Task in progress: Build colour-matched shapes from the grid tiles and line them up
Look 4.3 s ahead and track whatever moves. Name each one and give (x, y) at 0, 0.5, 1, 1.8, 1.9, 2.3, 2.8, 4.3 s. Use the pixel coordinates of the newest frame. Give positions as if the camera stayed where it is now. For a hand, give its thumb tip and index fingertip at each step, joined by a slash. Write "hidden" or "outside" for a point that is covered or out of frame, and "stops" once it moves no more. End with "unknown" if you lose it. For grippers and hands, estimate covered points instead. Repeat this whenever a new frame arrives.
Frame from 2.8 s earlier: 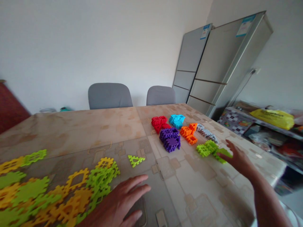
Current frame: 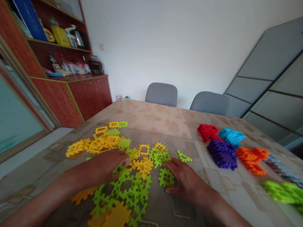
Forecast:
green window tile: (166, 178) (173, 179) (176, 181) (182, 185) (181, 184) (185, 178) (185, 177) (166, 175)
green triangle tile with arch hole: hidden (155, 218) (158, 204) (161, 202) stops
green triangle lattice tile: hidden hidden hidden (161, 159) (162, 161) (167, 180) (154, 172) (154, 172)
left hand: (114, 174)/(125, 170) (153, 217)/outside (154, 225)/(167, 199) (158, 168)/(164, 153) (158, 166)/(165, 156) (163, 183)/(174, 178) (150, 157)/(160, 148) (173, 169)/(174, 162)
right hand: (169, 192)/(163, 166) (177, 194)/(172, 171) (183, 192)/(170, 175) (189, 198)/(179, 177) (189, 197)/(179, 177) (191, 190)/(182, 172) (191, 190)/(182, 172) (189, 153)/(186, 149)

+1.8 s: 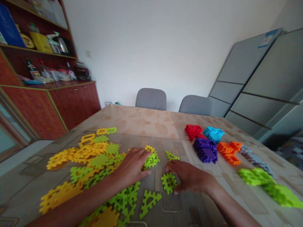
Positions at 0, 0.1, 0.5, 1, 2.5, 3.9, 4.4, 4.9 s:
green window tile: (169, 182) (168, 182) (171, 176) (172, 175) (154, 176) stops
green triangle lattice tile: (150, 161) (150, 163) (155, 180) (143, 174) stops
left hand: (147, 170)/(152, 155) (146, 168)/(153, 158) (152, 184)/(162, 178) (139, 160)/(149, 151) (160, 169)/(162, 162) (109, 157)/(115, 151) (116, 174)/(123, 172) unknown
right hand: (176, 194)/(166, 176) (175, 193)/(166, 176) (177, 187)/(169, 170) (178, 186)/(169, 170) (176, 152)/(173, 148) (160, 189)/(154, 171) (162, 177)/(157, 169) (163, 177)/(157, 171)

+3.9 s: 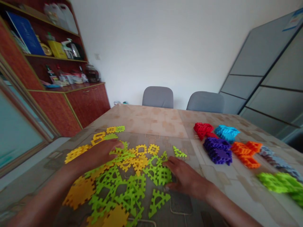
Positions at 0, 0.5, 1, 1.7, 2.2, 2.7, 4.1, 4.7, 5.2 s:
green window tile: (137, 186) (137, 186) (139, 184) (141, 182) (169, 177) (169, 174) (149, 203) stops
solid yellow square tile: (80, 192) (80, 192) (80, 192) (80, 192) (80, 192) (80, 192) (80, 192) (93, 185) (117, 170)
left hand: (118, 154)/(124, 149) (126, 172)/(132, 169) unknown
right hand: (169, 189)/(163, 170) (171, 177)/(166, 169) (172, 177)/(166, 170) (169, 188)/(166, 170) (185, 170)/(180, 159) (170, 187)/(164, 171) (163, 174)/(160, 158) (159, 177)/(158, 152) (160, 154)/(159, 142)

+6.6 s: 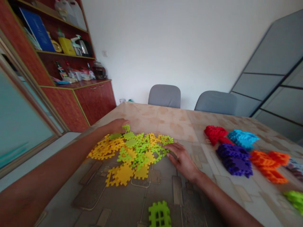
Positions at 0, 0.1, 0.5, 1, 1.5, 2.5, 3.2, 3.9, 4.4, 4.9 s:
green window tile: (127, 127) (127, 127) (135, 132) (161, 203) (161, 204) outside (162, 219) (159, 218) stops
right hand: (168, 154)/(162, 149) (170, 153)/(164, 148) (178, 160)/(172, 156) (179, 165)/(173, 163) (173, 201)/(164, 186) outside/(148, 221) outside/(169, 208) outside/(154, 203) (157, 197)/(150, 170) (166, 170)/(161, 158)

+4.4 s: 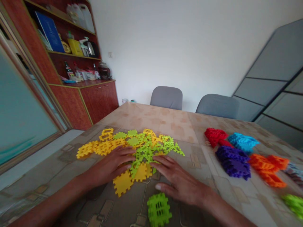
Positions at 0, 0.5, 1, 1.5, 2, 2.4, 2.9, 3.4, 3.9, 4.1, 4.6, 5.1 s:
green square frame tile: hidden hidden hidden hidden hidden hidden hidden (182, 181) (178, 187) (182, 189) (168, 168) (167, 164)
left hand: (130, 164)/(136, 161) (126, 153)/(130, 145) (130, 157)/(134, 157) (128, 150)/(130, 150) (114, 133)/(115, 131) (121, 138)/(125, 135) (161, 225)/(171, 189) outside/(169, 190) (149, 226)/(166, 188) (146, 221)/(164, 189) (148, 222)/(165, 191) (140, 219)/(151, 179)
right hand: (156, 190)/(151, 166) (166, 167)/(161, 156) (168, 170)/(162, 162) (176, 156)/(172, 153) (181, 168)/(176, 165) (176, 164)/(169, 164) (158, 166)/(159, 160) (181, 189)/(182, 180) (187, 198)/(171, 183) (188, 205)/(172, 176) (169, 178)/(159, 161) outside/(157, 193)

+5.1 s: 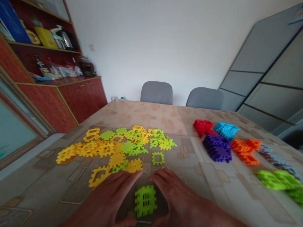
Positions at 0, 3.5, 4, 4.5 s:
right hand: outside/(147, 186) (278, 188)/(254, 164) (277, 186)/(254, 166) (203, 169)/(193, 159)

